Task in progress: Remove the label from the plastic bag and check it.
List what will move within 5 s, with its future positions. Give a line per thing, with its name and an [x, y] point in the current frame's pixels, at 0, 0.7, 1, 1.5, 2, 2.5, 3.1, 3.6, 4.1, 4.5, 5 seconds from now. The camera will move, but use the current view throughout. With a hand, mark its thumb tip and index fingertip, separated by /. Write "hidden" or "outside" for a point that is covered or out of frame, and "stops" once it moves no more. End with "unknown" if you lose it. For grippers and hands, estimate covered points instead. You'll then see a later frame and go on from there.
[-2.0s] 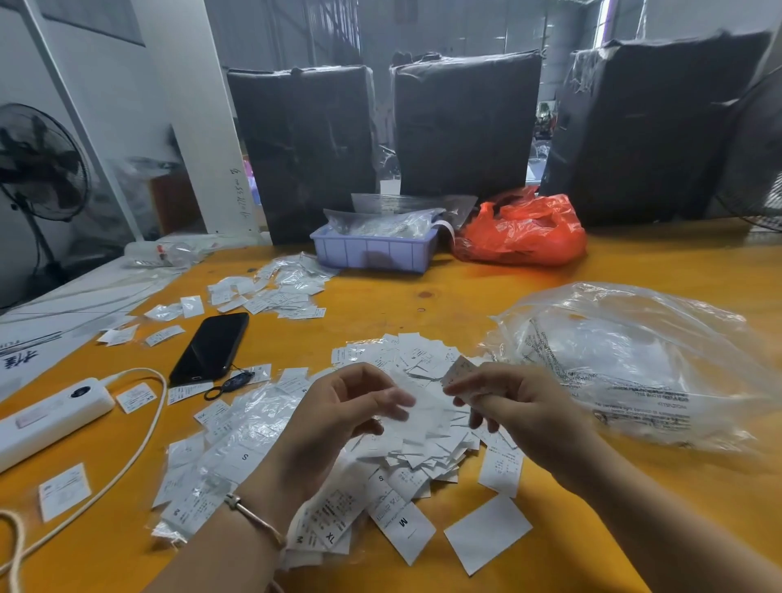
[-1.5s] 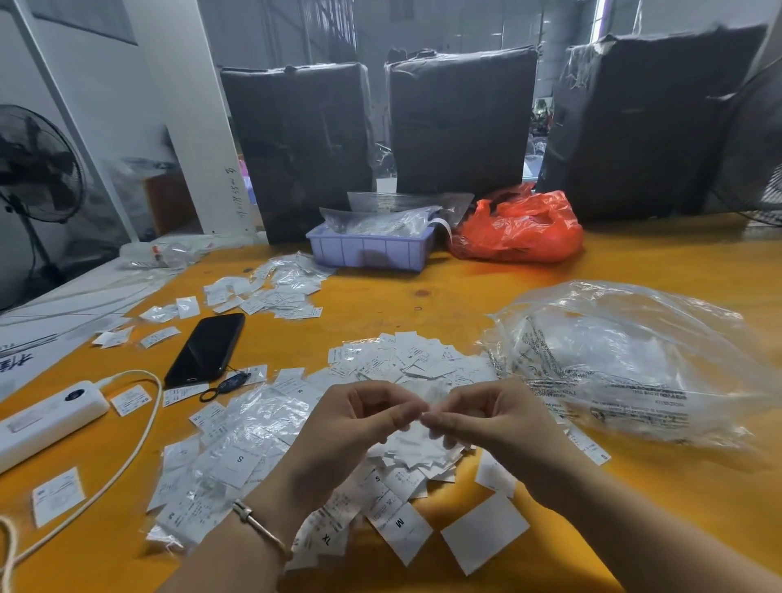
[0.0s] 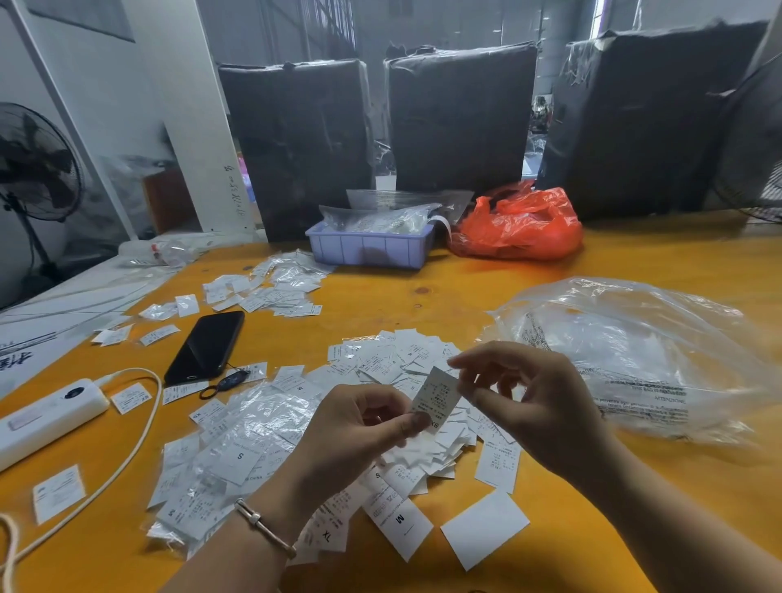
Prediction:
white printed label: [436, 397] [394, 430] [317, 398] hidden hidden hidden hidden hidden hidden hidden hidden
small transparent plastic bag: [429, 412] [398, 430] [319, 398] hidden hidden hidden hidden hidden hidden hidden hidden
small transparent plastic bag: hidden hidden hidden hidden hidden hidden [600, 329] [424, 411] [384, 418] [385, 416] [391, 423]
white label with handwriting: [497, 466] [497, 466] [497, 466] [497, 466] [497, 466] [497, 466] [497, 466] [497, 466] [497, 466] [524, 466] [530, 462]
left hand: [429, 417]/[422, 429] [409, 403]/[413, 398] [330, 362]/[331, 374] [301, 392]/[304, 386] [369, 398]/[378, 400] [375, 404]/[384, 405] [378, 404]/[387, 404] [434, 434]/[427, 373] [405, 403]/[392, 407] [405, 417]/[405, 391] [396, 423]/[380, 416]
right hand: [463, 385]/[450, 367] [480, 367]/[473, 364] [585, 364]/[578, 330] [583, 357]/[572, 357] [586, 351]/[573, 350] [575, 357]/[572, 348] [596, 323]/[589, 313] [441, 423]/[431, 387] [488, 430]/[487, 387] [500, 442]/[509, 414] [530, 442]/[544, 419]

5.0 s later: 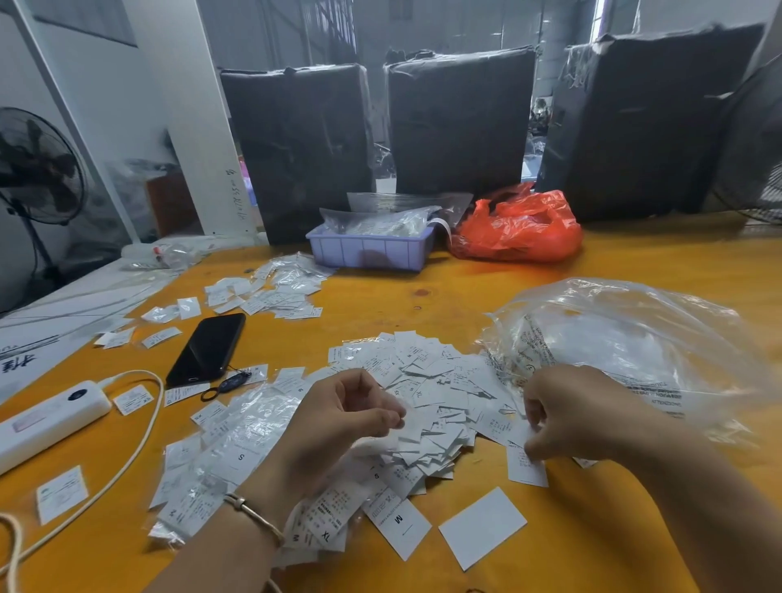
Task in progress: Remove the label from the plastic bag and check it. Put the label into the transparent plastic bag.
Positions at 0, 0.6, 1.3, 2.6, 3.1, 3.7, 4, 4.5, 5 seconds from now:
small transparent plastic bag: [390, 424] [391, 419] [399, 431] [407, 423] [419, 437] [418, 419] [419, 414] [423, 417] [427, 426]
white printed label: hidden hidden [467, 395] [454, 387] [445, 423] [427, 402] [424, 400] [424, 414] [427, 423]
left hand: [394, 423]/[379, 417] [403, 421]/[412, 393] [406, 423]/[407, 416] [424, 437]/[411, 404] [433, 450]/[424, 422] [424, 428]/[424, 424] [429, 431]/[428, 420] [436, 439]/[433, 419] [440, 446]/[432, 425]
right hand: [528, 443]/[542, 420] [507, 391]/[518, 391] [474, 389]/[472, 361] [465, 382]/[441, 351] [452, 410]/[423, 387] [452, 390]/[441, 377] [457, 383]/[446, 373] [459, 395]/[446, 391] [461, 400]/[446, 398]

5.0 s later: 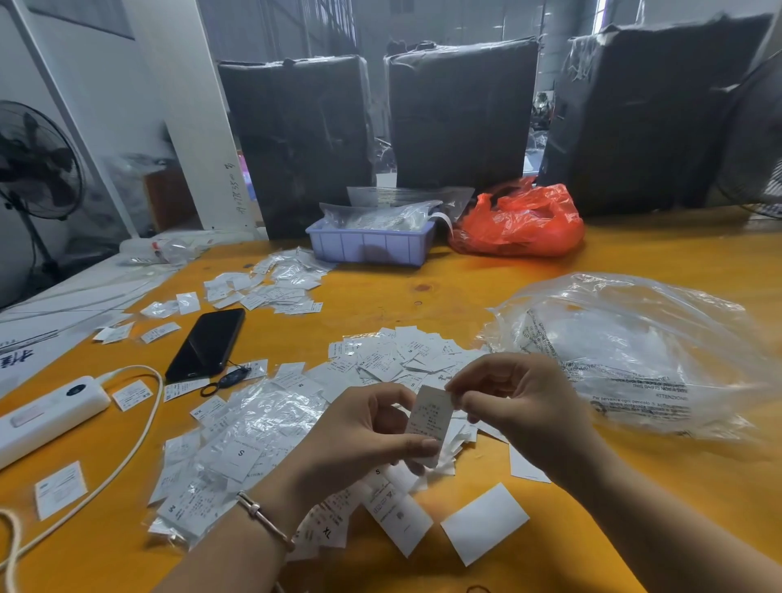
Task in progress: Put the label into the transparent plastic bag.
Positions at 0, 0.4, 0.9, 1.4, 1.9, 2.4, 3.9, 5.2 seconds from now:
small transparent plastic bag: [429, 422] [439, 416] [421, 449] [418, 433] [416, 435] [331, 406] hidden hidden
white printed label: [429, 419] [439, 414] [421, 448] [418, 432] [416, 434] [331, 404] hidden hidden
left hand: [442, 443]/[433, 421] [417, 424]/[429, 385] [410, 412]/[419, 371] [411, 393]/[422, 377] [427, 423]/[429, 411] [346, 385]/[342, 400] [389, 411]/[402, 402] [390, 410]/[401, 403]
right hand: [464, 396]/[448, 394] [473, 388]/[459, 386] [450, 417]/[437, 419] [456, 404]/[441, 394] [451, 402]/[436, 393] [575, 348]/[562, 325] [566, 356]/[579, 323] [567, 312]/[568, 304]

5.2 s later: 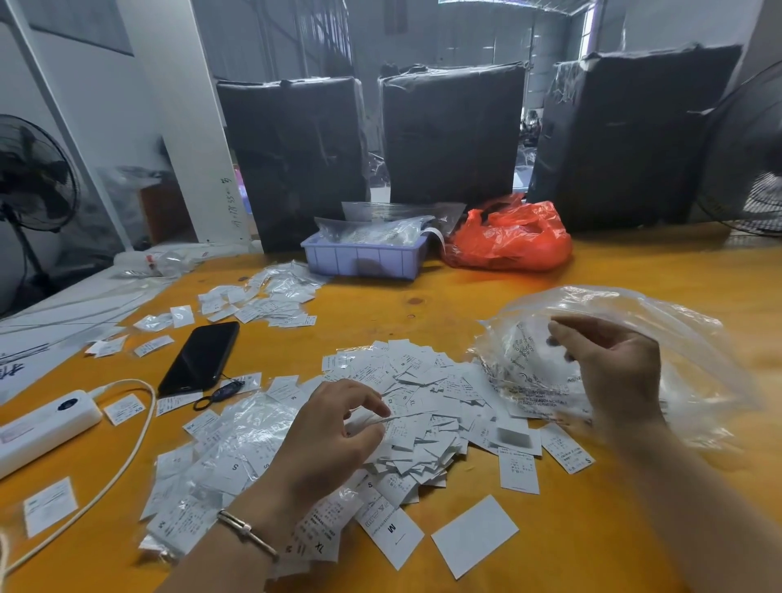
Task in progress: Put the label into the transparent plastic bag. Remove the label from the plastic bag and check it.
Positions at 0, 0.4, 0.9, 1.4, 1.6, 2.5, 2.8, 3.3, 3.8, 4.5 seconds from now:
small transparent plastic bag: [550, 355] [433, 438] [359, 416] [351, 405] [358, 395] [377, 415] [383, 420] [390, 419] [384, 416] [409, 428]
white printed label: hidden hidden hidden hidden hidden [447, 391] [456, 381] [445, 377] [452, 374] [425, 414]
left hand: [382, 422]/[393, 415] [425, 424]/[426, 415] [371, 383]/[367, 391] [372, 394]/[363, 367] [368, 390]/[366, 372] [397, 429]/[394, 390] [392, 429]/[385, 419] [411, 435]/[392, 411] [417, 435]/[397, 416] [422, 443]/[412, 438]
right hand: [553, 326]/[554, 318] [431, 407]/[429, 386] [412, 439]/[401, 369] [400, 444]/[394, 435] [415, 441]/[417, 453] [453, 396]/[449, 367] [463, 393]/[465, 376] [444, 388]/[453, 336] [454, 384]/[459, 311] [412, 432]/[409, 421]

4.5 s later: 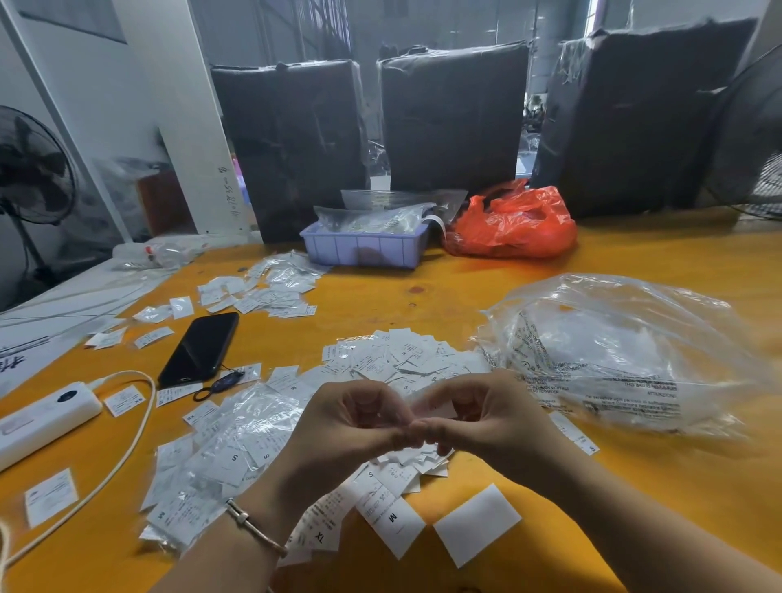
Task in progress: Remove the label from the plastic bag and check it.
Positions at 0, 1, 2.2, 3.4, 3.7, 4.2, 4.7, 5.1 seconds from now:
small transparent plastic bag: [409, 418] [408, 438] [398, 430] hidden hidden hidden hidden hidden
white printed label: [425, 403] [434, 386] [399, 429] hidden hidden hidden hidden hidden
left hand: [423, 432]/[413, 427] [422, 427]/[420, 420] [413, 409]/[419, 409] [304, 408]/[306, 406] [302, 409]/[310, 392] [357, 395]/[366, 395] [372, 407]/[383, 409] [383, 407]/[390, 407]
right hand: [412, 422]/[409, 411] [449, 378]/[454, 378] [427, 410]/[411, 407] [581, 355]/[562, 359] [583, 343]/[575, 335] [574, 339]/[569, 334] [560, 337]/[558, 332] [532, 328]/[532, 329]

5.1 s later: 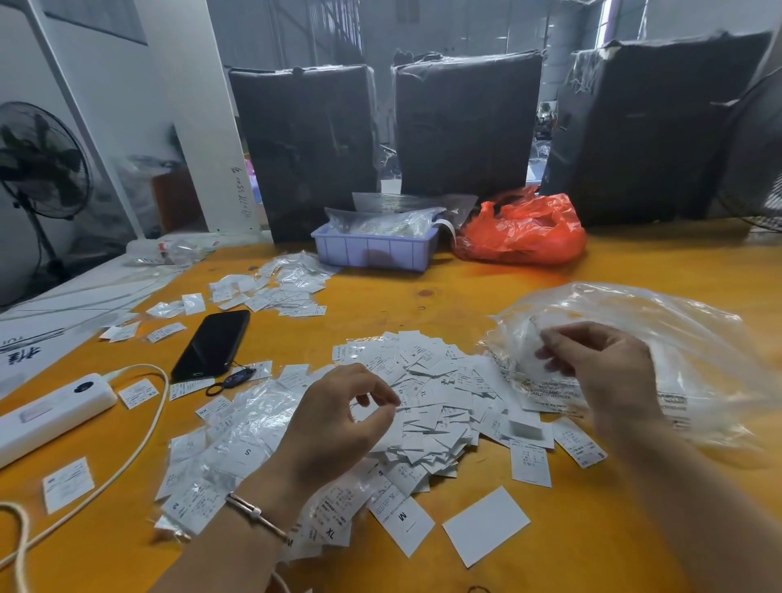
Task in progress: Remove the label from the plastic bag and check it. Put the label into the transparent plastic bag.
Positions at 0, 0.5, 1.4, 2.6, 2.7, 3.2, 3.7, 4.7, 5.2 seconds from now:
small transparent plastic bag: [538, 342] [433, 423] [369, 363] [385, 385] [386, 394] [386, 389] [415, 411] [418, 429] [427, 432]
white label marked M: [406, 522] [406, 522] [406, 522] [406, 525] [399, 521] [453, 411] [451, 419] [457, 379] [459, 404]
left hand: [394, 406]/[402, 407] [424, 420]/[430, 414] [374, 382]/[385, 369] [400, 391]/[396, 381] [397, 395]/[394, 384] [406, 404]/[398, 368] [424, 404]/[423, 402] [432, 426]/[433, 420] [432, 423]/[431, 419]
right hand: [543, 333]/[543, 334] [436, 415]/[440, 390] [530, 383]/[513, 380] [377, 528]/[408, 495] [381, 527]/[410, 513] [461, 401]/[440, 399] [436, 407]/[434, 409] [473, 366]/[473, 359] [474, 383]/[472, 384]

